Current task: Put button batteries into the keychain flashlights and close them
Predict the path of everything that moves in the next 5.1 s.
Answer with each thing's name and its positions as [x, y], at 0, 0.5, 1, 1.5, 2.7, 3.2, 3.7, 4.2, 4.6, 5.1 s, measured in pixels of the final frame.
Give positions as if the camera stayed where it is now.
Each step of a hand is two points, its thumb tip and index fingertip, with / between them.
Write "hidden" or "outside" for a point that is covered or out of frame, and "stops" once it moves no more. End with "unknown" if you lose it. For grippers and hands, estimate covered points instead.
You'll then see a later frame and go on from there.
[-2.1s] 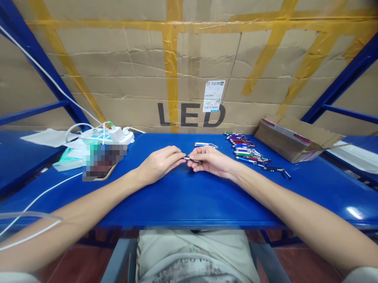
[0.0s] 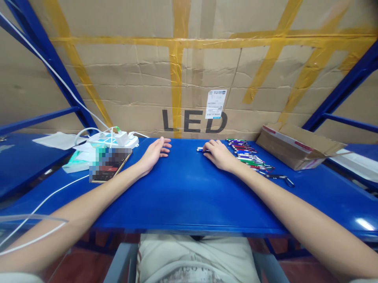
blue keychain flashlight: [202, 151] [203, 155] [202, 156] [201, 158] [201, 159] [199, 160] [197, 157] [190, 165] [175, 150] [171, 148]
left hand: [165, 135]/[171, 141] [158, 130]/[171, 140] [161, 132]/[172, 141] [156, 130]/[172, 138] [156, 129]/[173, 138] [162, 132]/[170, 140] [164, 134]/[172, 141] [189, 165]/[188, 166] [175, 149]/[173, 152] [168, 149]/[167, 150]
right hand: [205, 152]/[204, 151] [204, 155]/[205, 156] [201, 158]/[199, 158] [201, 161]/[200, 162] [200, 162]/[200, 162] [198, 163]/[194, 161] [198, 161]/[194, 159] [190, 167]/[190, 167] [206, 152]/[204, 148] [208, 152]/[206, 152]

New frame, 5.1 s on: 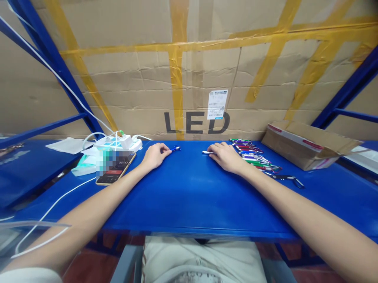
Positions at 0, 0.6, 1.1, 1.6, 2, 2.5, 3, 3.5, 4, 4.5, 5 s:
blue keychain flashlight: [174, 150] [187, 161] [184, 158] [183, 155] [171, 142] [172, 139] [169, 141] stops
silver keychain flashlight: [209, 153] hidden hidden [209, 153] [210, 154] [209, 154] [205, 156] [203, 158] [201, 161] stops
left hand: [171, 151]/[170, 152] [184, 159]/[185, 158] [179, 156]/[178, 157] [182, 157]/[186, 156] [172, 143]/[173, 146] [175, 141]/[176, 141] [172, 136]/[178, 144] [159, 131]/[174, 140] [154, 130]/[173, 139] stops
right hand: [211, 154]/[209, 153] [197, 160]/[190, 161] [199, 155]/[197, 158] [213, 150]/[212, 150] [215, 155]/[214, 155] [210, 155]/[210, 154] [207, 159]/[206, 157] [203, 160]/[202, 162] [202, 164]/[206, 167] stops

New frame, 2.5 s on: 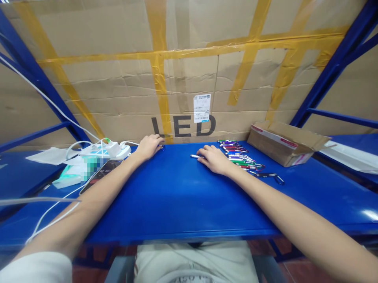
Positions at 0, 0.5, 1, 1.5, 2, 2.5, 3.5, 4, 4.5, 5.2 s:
silver keychain flashlight: [197, 156] [192, 159] [189, 161] [188, 165] [187, 166] [187, 165] [186, 165] [180, 167] [177, 172] [154, 150]
left hand: [164, 145]/[165, 145] [159, 141]/[167, 148] [146, 137]/[162, 145] [141, 136]/[161, 144] [140, 136]/[161, 143] [141, 136]/[162, 144] [142, 136]/[161, 144] [175, 163]/[176, 159] [178, 172]/[180, 172] [156, 154]/[158, 156]
right hand: [199, 158]/[199, 156] [194, 161]/[194, 160] [191, 163]/[190, 165] [190, 167]/[194, 169] [189, 168]/[194, 171] [189, 167]/[194, 170] [188, 167]/[193, 171] [184, 171]/[181, 170] [182, 173]/[184, 173] [202, 154]/[204, 155]

